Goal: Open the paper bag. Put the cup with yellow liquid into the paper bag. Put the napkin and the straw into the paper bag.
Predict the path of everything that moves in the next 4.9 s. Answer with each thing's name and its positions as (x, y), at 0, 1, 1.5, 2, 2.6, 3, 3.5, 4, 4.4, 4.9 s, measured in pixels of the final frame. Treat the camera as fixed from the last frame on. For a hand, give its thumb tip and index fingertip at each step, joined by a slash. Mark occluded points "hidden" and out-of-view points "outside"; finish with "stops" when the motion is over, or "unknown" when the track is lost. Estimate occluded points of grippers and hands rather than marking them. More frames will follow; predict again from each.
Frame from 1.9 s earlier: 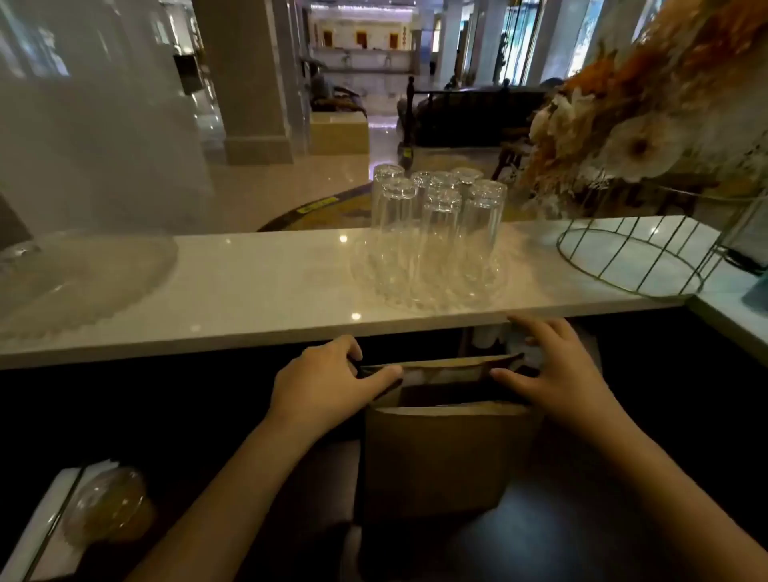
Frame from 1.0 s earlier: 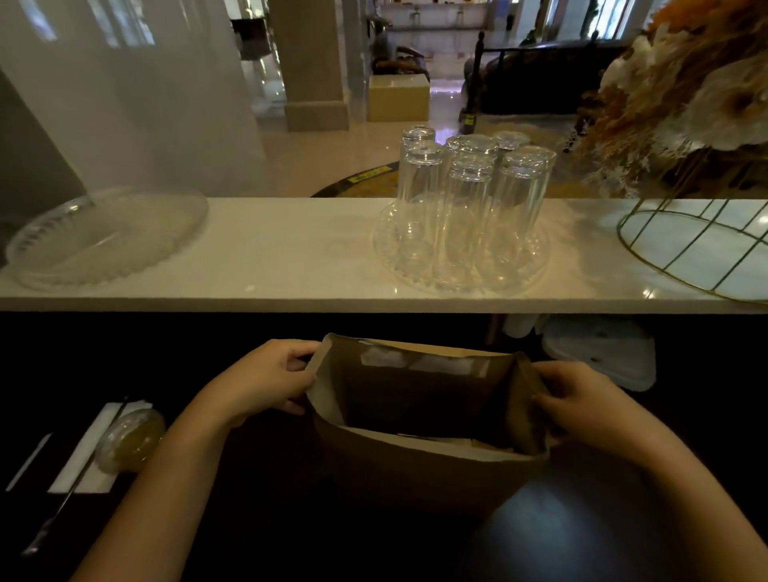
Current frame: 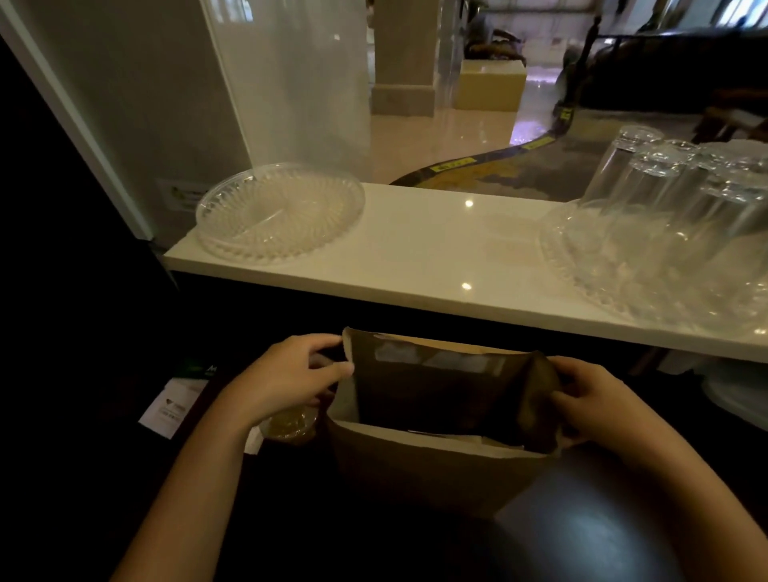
brown paper bag: (438, 430) (432, 434) (431, 431) (438, 435) (445, 423) (444, 415) (441, 415) (437, 415) (427, 417) (431, 421)
lidded plastic cup of yellow liquid: (290, 424) (296, 417) (331, 274) (465, 385) (457, 411) (438, 427) (445, 430) hidden hidden hidden
white napkin and black straw: (253, 440) (253, 440) (253, 440) (253, 440) (253, 440) (253, 440) (253, 440) (253, 440) (253, 440) (252, 409)
left hand: (349, 360)/(351, 330) (311, 434)/(315, 381) (341, 302)/(339, 207) (461, 420)/(501, 352) (447, 423)/(457, 397) (423, 425)/(424, 413) (427, 430)/(425, 425) (460, 390)/(482, 368) (285, 346)/(285, 355) (250, 411)/(226, 421)
right hand: (553, 400)/(521, 381) (541, 406)/(514, 379) (536, 398)/(515, 377) (542, 395)/(520, 380) (539, 388)/(529, 375) (542, 386)/(526, 362) (545, 381)/(528, 362) (541, 390)/(518, 364) (536, 383)/(508, 361) (533, 394)/(505, 367)

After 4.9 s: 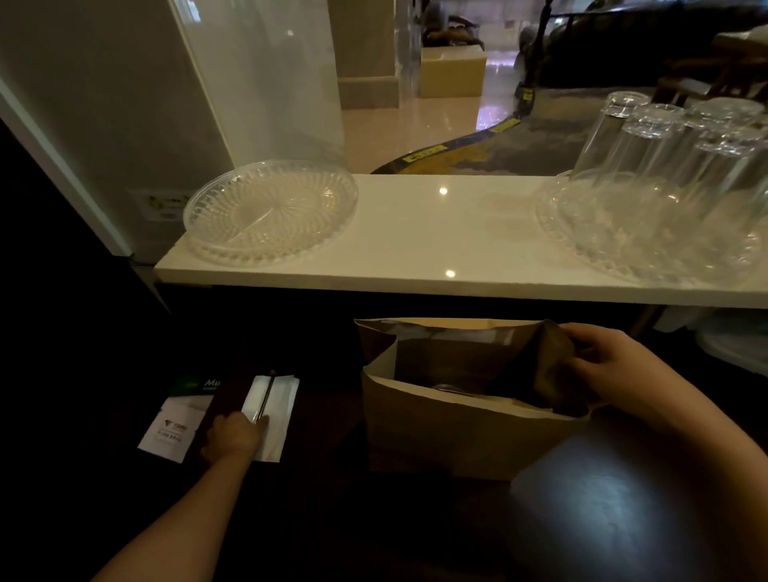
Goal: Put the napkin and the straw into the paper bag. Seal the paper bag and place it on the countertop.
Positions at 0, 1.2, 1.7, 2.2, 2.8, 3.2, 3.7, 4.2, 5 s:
brown paper bag: (462, 402) (461, 399) (472, 406) (482, 406) (479, 397) (471, 394) (453, 406) (450, 406) (445, 407)
white napkin and black straw: (268, 416) (403, 163) (538, 354) (470, 394) (479, 383) hidden hidden hidden hidden
left hand: (265, 418)/(241, 432) (335, 207)/(339, 193) (497, 362)/(500, 364) (449, 395)/(440, 374) (438, 379)/(442, 361) (342, 346)/(347, 326) (397, 404)/(394, 378) (399, 378)/(402, 352) (371, 339)/(385, 343)
right hand: (560, 363)/(531, 339) (560, 360)/(531, 345) (556, 347)/(540, 340) (558, 355)/(554, 331) (565, 346)/(548, 324) (608, 359)/(563, 355) (513, 417)/(510, 408) (510, 383)/(511, 362) (529, 354)/(514, 350)

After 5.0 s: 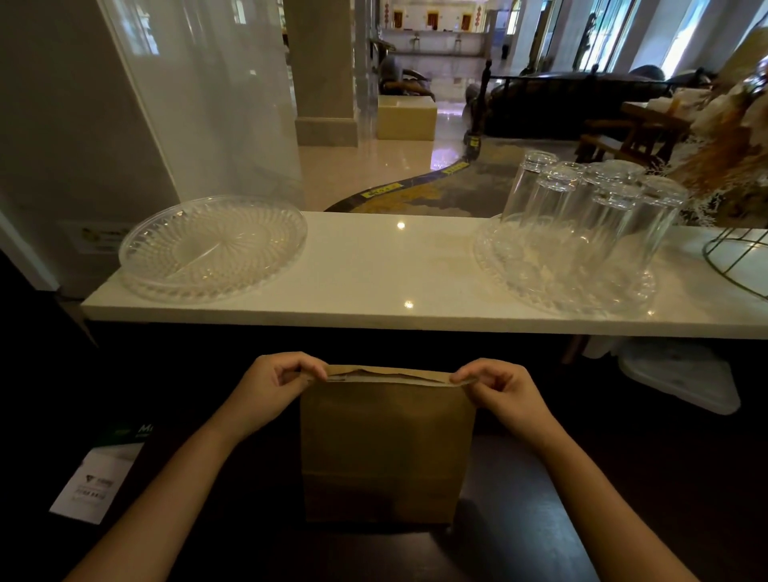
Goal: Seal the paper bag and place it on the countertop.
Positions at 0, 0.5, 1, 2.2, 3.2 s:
brown paper bag: (386, 442) (384, 447) (387, 455) (382, 457) (402, 209)
left hand: (314, 375)/(327, 379) (380, 352)/(384, 349) (426, 389)/(426, 390) (304, 436)/(308, 414) (298, 138)/(300, 117)
right hand: (466, 384)/(451, 381) (448, 387)/(444, 383) (451, 393)/(461, 402) (457, 428)/(450, 416) (504, 150)/(507, 143)

